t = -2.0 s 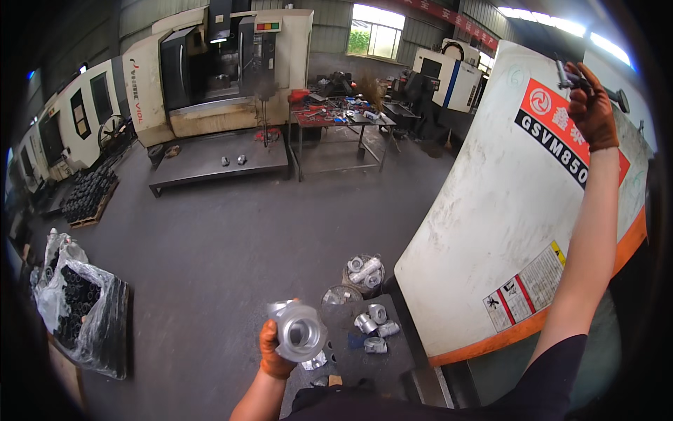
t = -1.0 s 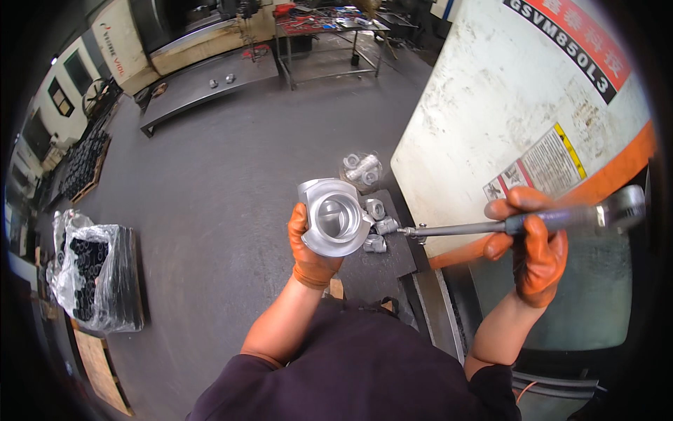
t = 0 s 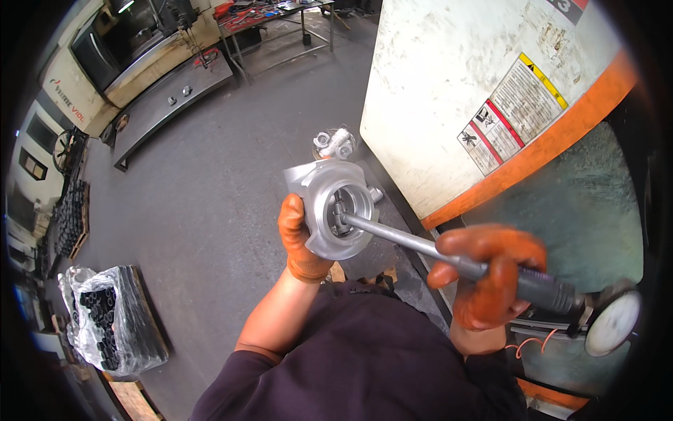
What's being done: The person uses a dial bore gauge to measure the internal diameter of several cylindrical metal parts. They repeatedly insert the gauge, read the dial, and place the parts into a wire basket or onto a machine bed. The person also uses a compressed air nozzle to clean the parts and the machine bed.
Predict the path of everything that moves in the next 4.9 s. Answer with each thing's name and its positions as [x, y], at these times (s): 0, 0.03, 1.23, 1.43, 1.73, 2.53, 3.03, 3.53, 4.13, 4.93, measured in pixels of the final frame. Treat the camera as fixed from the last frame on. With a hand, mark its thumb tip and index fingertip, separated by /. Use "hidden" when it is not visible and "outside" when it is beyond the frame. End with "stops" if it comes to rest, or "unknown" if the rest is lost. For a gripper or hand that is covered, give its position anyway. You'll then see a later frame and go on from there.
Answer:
dial bore gauge: [478, 269] [480, 264] [499, 213] [511, 209] [505, 210] [514, 209] [515, 210] [514, 212] [519, 213] [538, 216]
machined silver metal housing: [333, 207] [336, 207] [347, 187] [356, 184] [337, 184] [340, 180] [334, 180] [339, 182] [336, 180] [363, 196]
left hand: [284, 201]/[329, 166] [287, 201]/[331, 166] [308, 176]/[343, 153] [341, 189]/[345, 164] [310, 185]/[316, 170] [299, 171]/[328, 152] [297, 175]/[317, 151] [300, 173]/[326, 151] [305, 178]/[314, 149] [333, 178]/[369, 159]
right hand: [486, 279]/[495, 242] [488, 268]/[496, 232] [509, 195]/[494, 191] [510, 191]/[493, 187] [474, 200]/[482, 188] [485, 197]/[484, 187] [486, 199]/[487, 190] [485, 201]/[487, 191] [491, 203]/[490, 193] [522, 203]/[518, 193]

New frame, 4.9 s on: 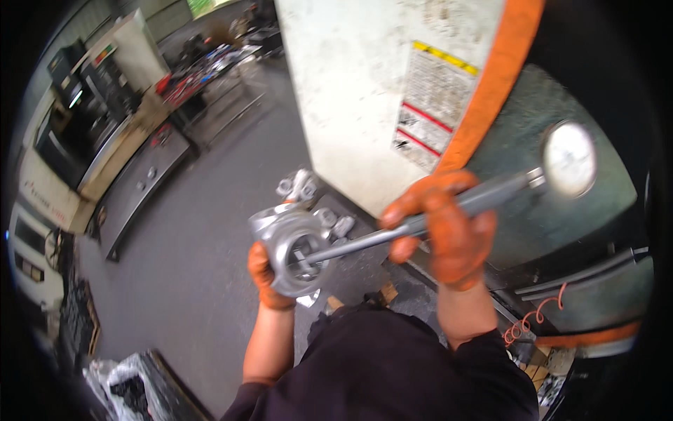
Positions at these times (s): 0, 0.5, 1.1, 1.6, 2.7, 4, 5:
dial bore gauge: [442, 216] [448, 218] [424, 251] [427, 222] [437, 207] [448, 222] [420, 280]
machined silver metal housing: [291, 247] [268, 236] [259, 251] [263, 249] [258, 249] [286, 266] [302, 232]
left hand: [256, 244]/[289, 212] [269, 272]/[257, 213] [274, 296]/[223, 216] [272, 299]/[230, 217] [273, 289]/[230, 213] [300, 303]/[277, 216] [315, 249]/[272, 212]
right hand: [415, 212]/[411, 201] [522, 195]/[476, 191] [457, 236]/[419, 231] [432, 207]/[416, 192] [395, 218]/[391, 202] [493, 191]/[457, 182] [426, 293]/[404, 240]

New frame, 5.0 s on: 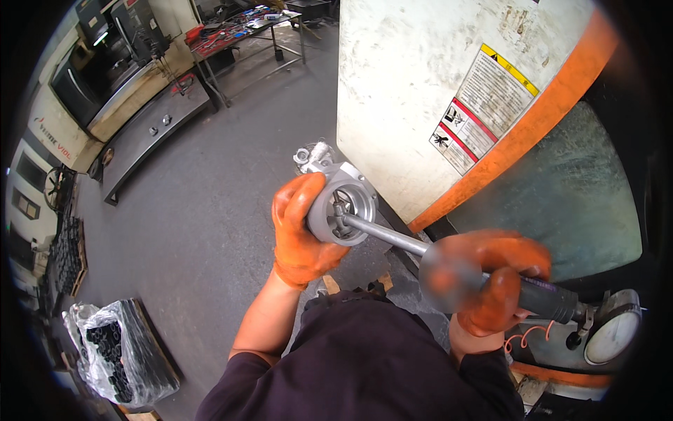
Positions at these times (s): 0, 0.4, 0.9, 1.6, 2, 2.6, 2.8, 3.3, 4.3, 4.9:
dial bore gauge: [489, 284] [499, 241] [493, 239] [473, 231] [472, 232] [472, 234] [473, 235] [473, 232] [466, 292] [479, 255]
machined silver metal housing: [343, 207] [348, 207] [347, 209] [339, 206] [336, 207] [333, 210] [333, 210] [330, 210] [324, 256] [334, 260]
left hand: [349, 227]/[319, 179] [348, 226]/[334, 182] [347, 226]/[332, 182] [343, 230]/[317, 180] [345, 234]/[314, 180] [341, 238]/[310, 182] [339, 238]/[309, 184] [337, 235]/[314, 187] [294, 285]/[336, 207] [309, 293]/[346, 213]
right hand: [499, 299]/[475, 241] [489, 230]/[465, 203] [471, 220]/[465, 213] [433, 219]/[436, 211] [431, 221]/[434, 212] [429, 224]/[434, 213] [427, 227]/[435, 215] [429, 225]/[439, 211] [500, 304]/[477, 268] [472, 234]/[464, 233]

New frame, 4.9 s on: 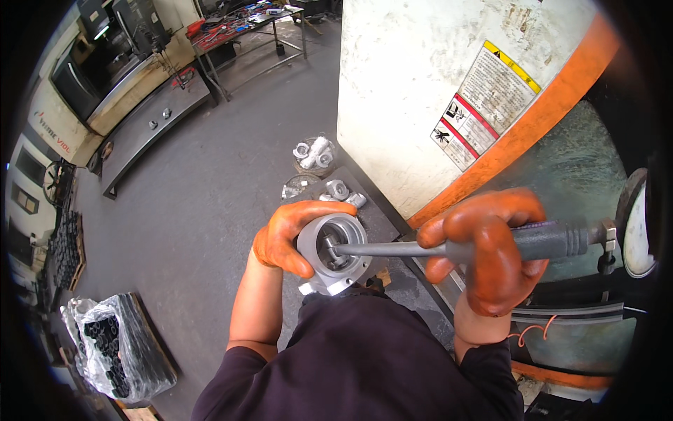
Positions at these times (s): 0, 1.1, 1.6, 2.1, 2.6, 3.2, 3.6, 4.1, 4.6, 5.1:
dial bore gauge: [484, 247] [482, 211] [486, 208] [489, 206] [487, 209] [490, 211] [487, 205] [527, 199] [535, 231] [528, 255]
machined silver metal housing: [334, 253] [333, 242] [335, 246] [331, 241] [331, 244] [331, 244] [333, 241] [345, 235] [315, 92] [353, 22]
left hand: [308, 285]/[347, 205] [311, 263]/[339, 203] [314, 267]/[341, 202] [310, 261]/[337, 197] [308, 263]/[338, 203] [308, 264]/[339, 203] [312, 261]/[339, 202] [315, 251]/[350, 200] [288, 86]/[317, 78] [345, 26]/[354, 13]
right hand: [477, 225]/[469, 225] [447, 209]/[438, 204] [443, 226]/[442, 207] [447, 214]/[448, 209] [448, 220]/[438, 208] [447, 220]/[450, 215] [440, 218]/[443, 206] [521, 187]/[507, 181] [568, 220]/[544, 215] [559, 254]/[542, 245]

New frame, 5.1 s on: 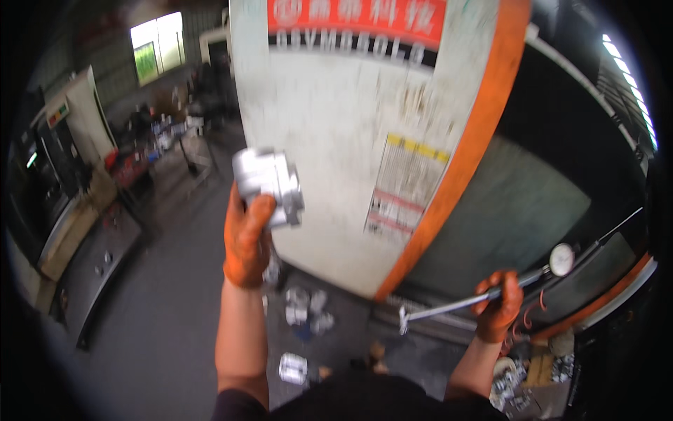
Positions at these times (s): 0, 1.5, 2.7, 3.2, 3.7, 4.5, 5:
dial bore gauge: [489, 296] outside hidden hidden hidden outside outside
machined silver metal housing: [268, 187] outside outside outside outside hidden hidden
left hand: [264, 202]/[264, 171] outside unknown
right hand: [514, 281]/[497, 281] outside unknown

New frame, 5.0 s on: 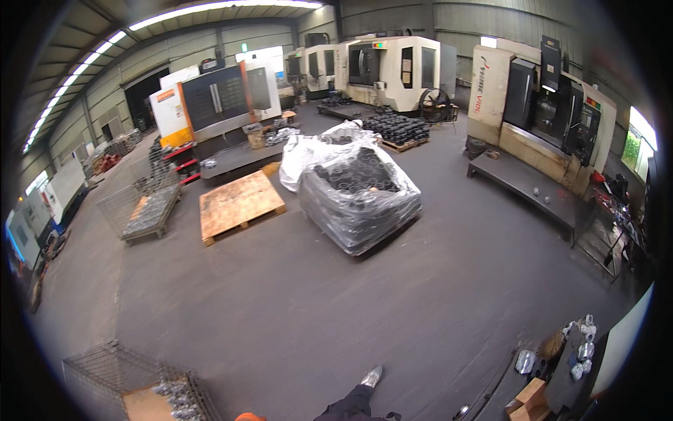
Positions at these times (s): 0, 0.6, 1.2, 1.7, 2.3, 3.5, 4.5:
dial bore gauge: [461, 415] [511, 331] [534, 261] [539, 273] [562, 225] [557, 199] [552, 197]
left hand: outside/[263, 419] [446, 253]/[441, 253] [419, 282]/[407, 287] [498, 175]/[492, 179] [509, 194]/[502, 196] [543, 209]/[541, 210] [543, 210]/[540, 209]
right hand: outside [495, 351]/[496, 358] [530, 260]/[532, 268] [535, 270]/[535, 277] [562, 223]/[561, 226] [556, 201]/[555, 201] [552, 198]/[551, 199]

